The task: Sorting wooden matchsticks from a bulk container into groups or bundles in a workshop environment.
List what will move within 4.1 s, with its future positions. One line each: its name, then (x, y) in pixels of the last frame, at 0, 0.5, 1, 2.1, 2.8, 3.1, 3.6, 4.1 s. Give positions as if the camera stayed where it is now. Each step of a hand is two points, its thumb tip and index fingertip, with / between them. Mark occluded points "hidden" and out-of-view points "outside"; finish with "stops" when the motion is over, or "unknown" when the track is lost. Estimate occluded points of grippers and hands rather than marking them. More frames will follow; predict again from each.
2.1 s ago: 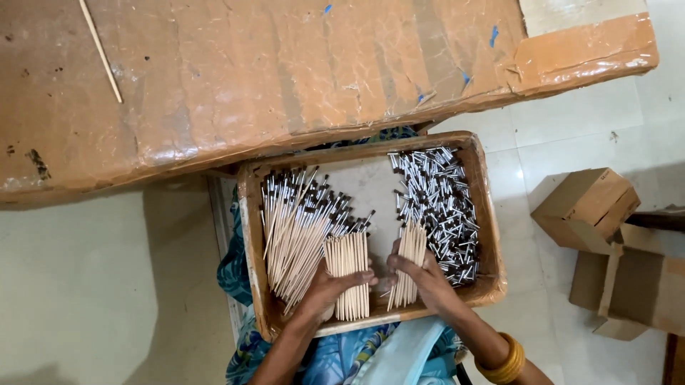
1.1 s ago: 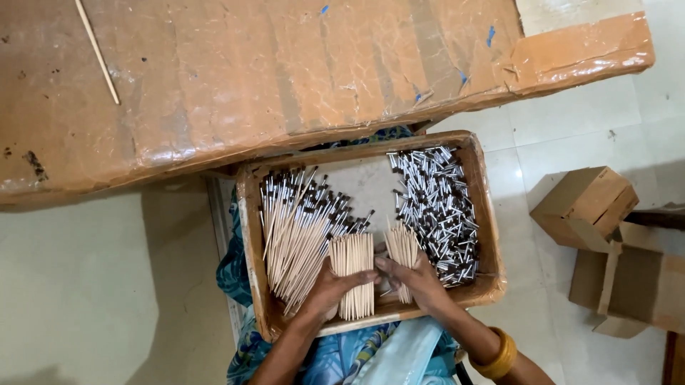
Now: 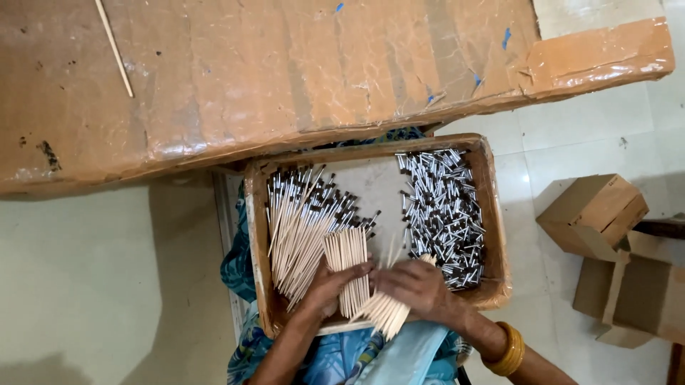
thick bundle of wooden sticks: (397, 296) (407, 255) (392, 299) (400, 258) (402, 260) (422, 249) (389, 303) (388, 300)
left hand: (366, 266)/(359, 249) (372, 270)/(348, 251) (366, 271)/(361, 257) (371, 271)/(347, 254) (371, 271)/(362, 254) (357, 273)/(340, 260) (364, 275)/(351, 258) (361, 276)/(354, 257)
right hand: (380, 291)/(379, 277) (393, 249)/(389, 251) (376, 302)/(377, 276) (387, 256)/(385, 257) (385, 260)/(384, 260) (402, 254)/(400, 250) (384, 298)/(367, 290) (386, 300)/(369, 290)

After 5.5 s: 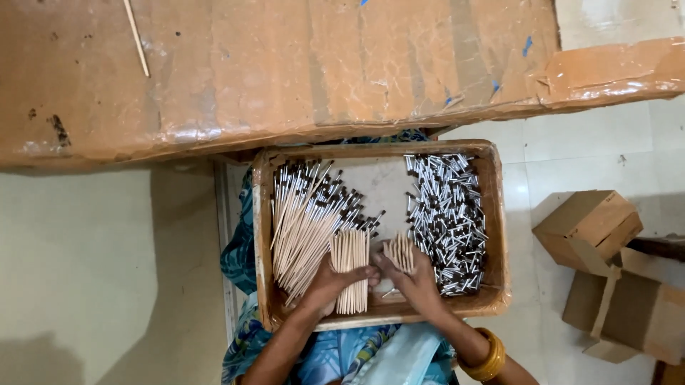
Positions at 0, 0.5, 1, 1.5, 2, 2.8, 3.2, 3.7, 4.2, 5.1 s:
thick bundle of wooden sticks: (400, 259) (406, 269) (396, 303) (410, 254) (385, 301) (397, 256) (418, 251) (393, 256) (411, 267) (389, 259)
left hand: (370, 271)/(354, 256) (365, 269)/(355, 259) (366, 269)/(364, 259) (363, 270)/(359, 252) (365, 269)/(356, 255) (369, 275)/(358, 254) (363, 271)/(362, 255) (368, 275)/(350, 257) (358, 275)/(363, 255) (363, 283)/(352, 254)
right hand: (384, 263)/(384, 252) (396, 289)/(393, 271) (376, 291)/(379, 277) (395, 253)/(390, 249) (378, 294)/(367, 286) (374, 262)/(378, 248) (397, 259)/(396, 251) (371, 263)/(378, 252) (394, 281)/(392, 271) (368, 269)/(378, 244)

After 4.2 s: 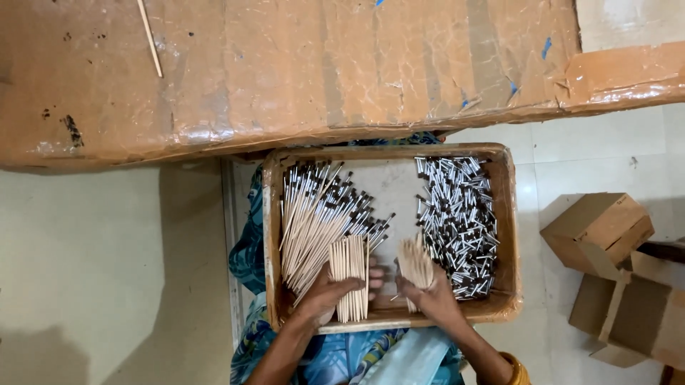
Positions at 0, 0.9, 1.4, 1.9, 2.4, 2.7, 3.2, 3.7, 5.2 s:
thick bundle of wooden sticks: (415, 269) (393, 261) (415, 268) (402, 289) (389, 301) (391, 294) (397, 260) (383, 295) (401, 270)
right hand: (398, 284)/(396, 273) (372, 271)/(382, 246) (402, 278)/(404, 261) (389, 299)/(393, 270) (385, 304)/(369, 284) (386, 304)/(375, 278) (376, 272)/(378, 263) (373, 295)/(375, 272) (376, 287)/(386, 262)

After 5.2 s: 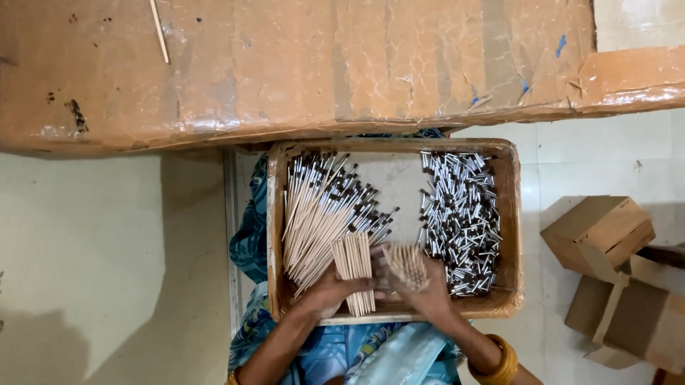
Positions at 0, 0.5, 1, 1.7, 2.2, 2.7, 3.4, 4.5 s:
thick bundle of wooden sticks: (407, 268) (407, 261) (425, 267) (390, 303) (387, 305) (408, 297) (420, 269) (403, 308)
left hand: (373, 284)/(380, 253) (376, 284)/(374, 253) (374, 280)/(383, 245) (367, 284)/(383, 254) (367, 276)/(378, 259) (372, 267)/(369, 252) (373, 281)/(385, 250) (373, 282)/(386, 253)
right hand: (381, 285)/(391, 260) (386, 272)/(390, 253) (408, 275)/(408, 259) (390, 304)/(377, 285) (387, 302)/(375, 290) (392, 283)/(395, 272) (402, 288)/(402, 264) (393, 301)/(392, 285)

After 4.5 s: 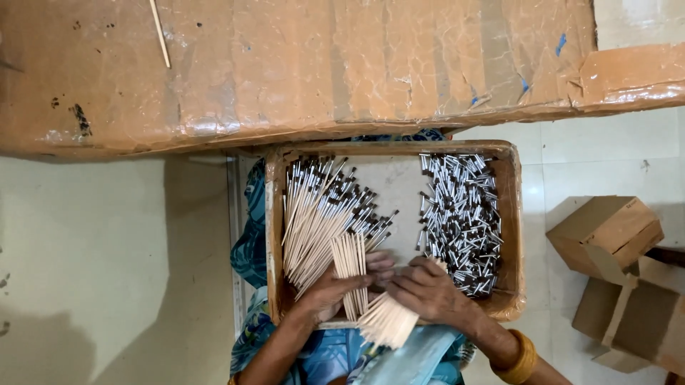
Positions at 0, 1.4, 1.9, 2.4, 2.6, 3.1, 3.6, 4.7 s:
thick bundle of wooden sticks: (400, 306) (382, 302) (397, 253) (397, 262) (380, 301) (408, 256) (396, 279) (434, 237)
right hand: (391, 298)/(389, 282) (374, 297)/(374, 276) (376, 268)/(383, 244) (378, 280)/(383, 252) (373, 300)/(369, 275) (384, 271)/(392, 250) (384, 291)/(393, 261) (407, 252)/(410, 239)

